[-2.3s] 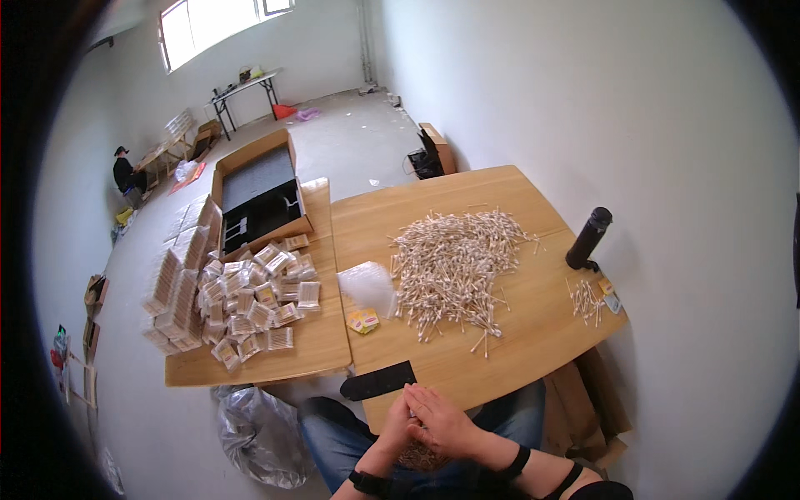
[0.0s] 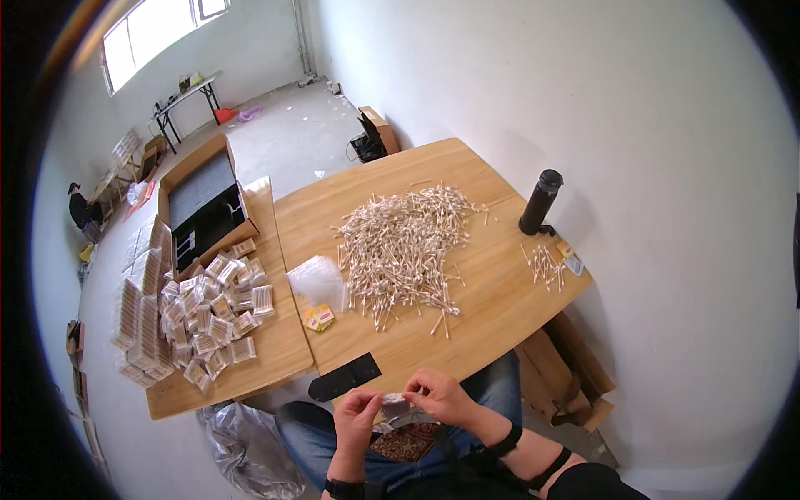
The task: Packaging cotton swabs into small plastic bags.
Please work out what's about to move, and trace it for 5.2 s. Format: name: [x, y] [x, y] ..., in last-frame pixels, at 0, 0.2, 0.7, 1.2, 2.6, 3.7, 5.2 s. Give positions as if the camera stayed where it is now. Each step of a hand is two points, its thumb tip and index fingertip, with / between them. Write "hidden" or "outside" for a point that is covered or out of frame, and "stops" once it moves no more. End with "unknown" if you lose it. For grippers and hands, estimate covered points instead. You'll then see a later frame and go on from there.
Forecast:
small plastic bag filled with cotton swabs: [394, 406] [394, 405] [396, 405] [408, 402] [404, 399] [398, 385] [406, 387]
left hand: [379, 396]/[380, 397] [379, 397]/[378, 398] [384, 400]/[380, 401] [401, 402]/[396, 401] [401, 407]/[392, 404] [389, 379]/[397, 375] [395, 382]/[403, 374]
right hand: [408, 394]/[411, 391] [408, 394]/[410, 390] [407, 397]/[410, 392] [411, 401]/[415, 396] [412, 398]/[413, 392] [398, 376]/[403, 375] [407, 376]/[412, 378]

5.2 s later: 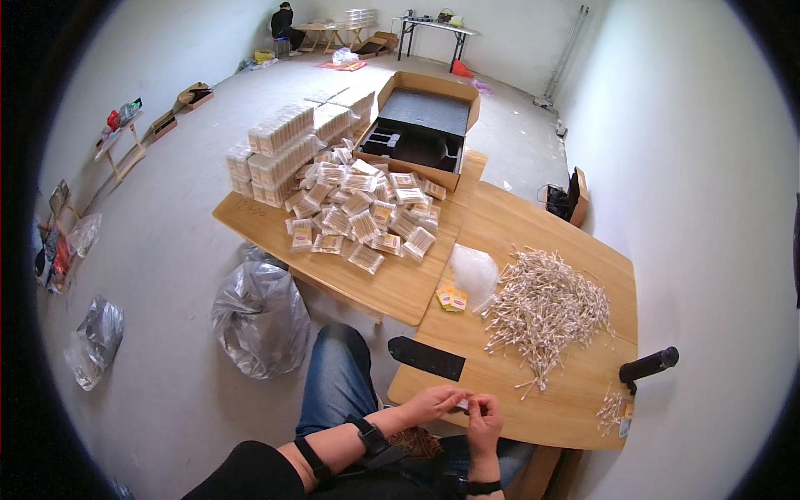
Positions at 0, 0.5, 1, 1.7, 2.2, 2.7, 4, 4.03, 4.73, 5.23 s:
small plastic bag filled with cotton swabs: [461, 405] [427, 345] hidden hidden hidden hidden hidden hidden hidden hidden
empty clear plastic bag: [475, 272] [475, 272] [475, 272] [470, 276] [480, 307] [439, 421] [453, 467] [446, 468] [363, 344] [373, 330]
left hand: [460, 395]/[468, 394] [414, 330]/[416, 328] [399, 320]/[403, 323] [476, 316]/[472, 297] [468, 325]/[474, 312] [447, 405]/[442, 409] [460, 435]/[456, 440] [460, 435]/[458, 440] [395, 384]/[394, 362] [394, 355]/[402, 334]
right hand: [471, 399]/[471, 403] [481, 400]/[480, 406] [492, 384]/[495, 387] [485, 380]/[489, 385] [485, 377]/[489, 381] [454, 402]/[448, 401] [492, 441]/[475, 447] [492, 443]/[475, 448] [482, 401]/[477, 390] [492, 391]/[489, 386]

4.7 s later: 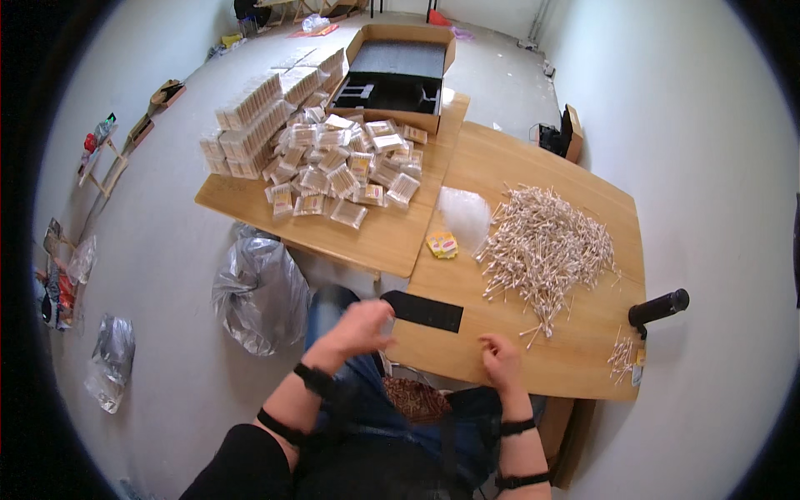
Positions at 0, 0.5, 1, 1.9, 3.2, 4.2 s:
empty clear plastic bag: [354, 304] [365, 288] [393, 293] [399, 303] stops
left hand: [393, 343]/[390, 319] [391, 312]/[396, 289] [418, 316]/[437, 291] [459, 334]/[465, 312] [454, 328]/[462, 313] [458, 329]/[459, 321]
right hand: [487, 353]/[480, 342] [496, 341]/[493, 336] [495, 341]/[493, 335] [511, 333]/[514, 324] [477, 337]/[473, 326] [491, 322]/[495, 317]

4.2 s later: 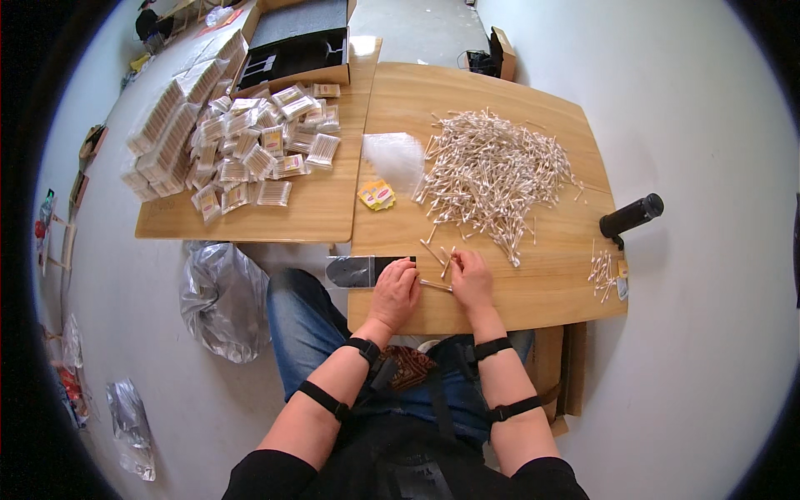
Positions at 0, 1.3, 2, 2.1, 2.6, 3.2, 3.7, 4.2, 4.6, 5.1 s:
left hand: [417, 281]/[415, 273] [425, 288]/[423, 260] [432, 296]/[427, 272] [430, 292]/[425, 267] [429, 292]/[429, 269] [429, 289]/[426, 263] [429, 288]/[426, 266] [428, 289]/[427, 275] [429, 288]/[425, 263] [409, 279]/[409, 259]
right hand: [451, 264]/[454, 258] [447, 266]/[447, 257] [445, 251]/[452, 246] [443, 248]/[450, 242] [459, 241]/[467, 237] [447, 256]/[448, 247] [452, 262]/[457, 257] [465, 262]/[470, 258] [448, 248]/[449, 239] [444, 261]/[449, 259]

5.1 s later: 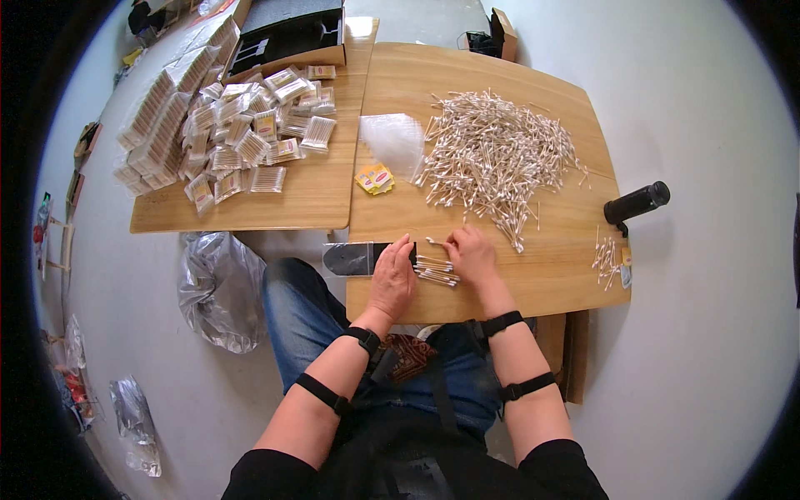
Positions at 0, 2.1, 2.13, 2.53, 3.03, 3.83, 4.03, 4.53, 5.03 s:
left hand: [411, 265]/[411, 244] [422, 268]/[421, 244] [421, 267]/[420, 243] [405, 266]/[411, 239] [405, 266]/[411, 242] [430, 273]/[431, 246] stops
right hand: [447, 246]/[452, 244] [466, 249]/[466, 245] [462, 247]/[461, 244] [453, 268]/[454, 266] [451, 264]/[454, 263] [487, 260]/[489, 260] [508, 263]/[510, 263] [575, 254]/[576, 254] [461, 270]/[460, 268]

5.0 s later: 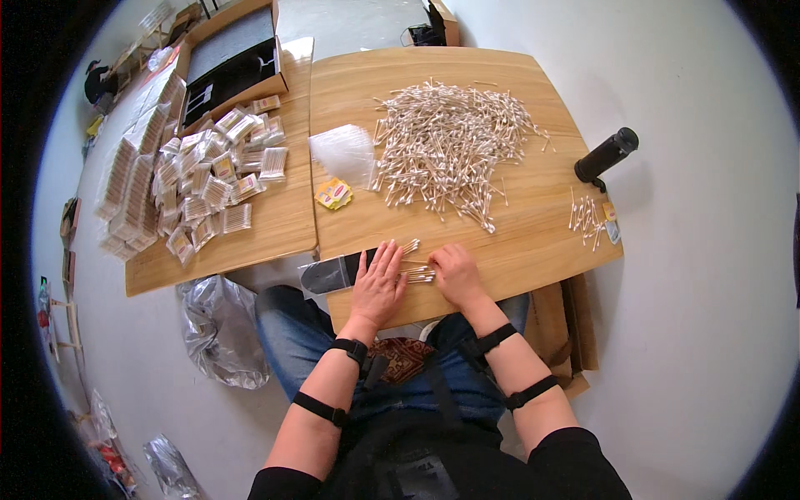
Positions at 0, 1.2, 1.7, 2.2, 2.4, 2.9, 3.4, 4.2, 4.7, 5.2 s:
small bunch of cotton swabs: [416, 267] [408, 265] [408, 262] [389, 264] [375, 262] [353, 266] [353, 271] stops
left hand: [405, 276]/[399, 248] [414, 284]/[399, 252] [410, 285]/[397, 255] [349, 272]/[340, 263] [344, 272]/[339, 269] [340, 269]/[334, 268] [336, 266]/[318, 256] stops
right hand: [436, 264]/[435, 262] [410, 282]/[414, 249] [411, 278]/[412, 246] [399, 274]/[399, 242] [384, 271]/[381, 240] [359, 281]/[358, 248] [362, 295]/[370, 254] [383, 290]/[371, 282] [384, 290]/[369, 279] [382, 289]/[367, 274]

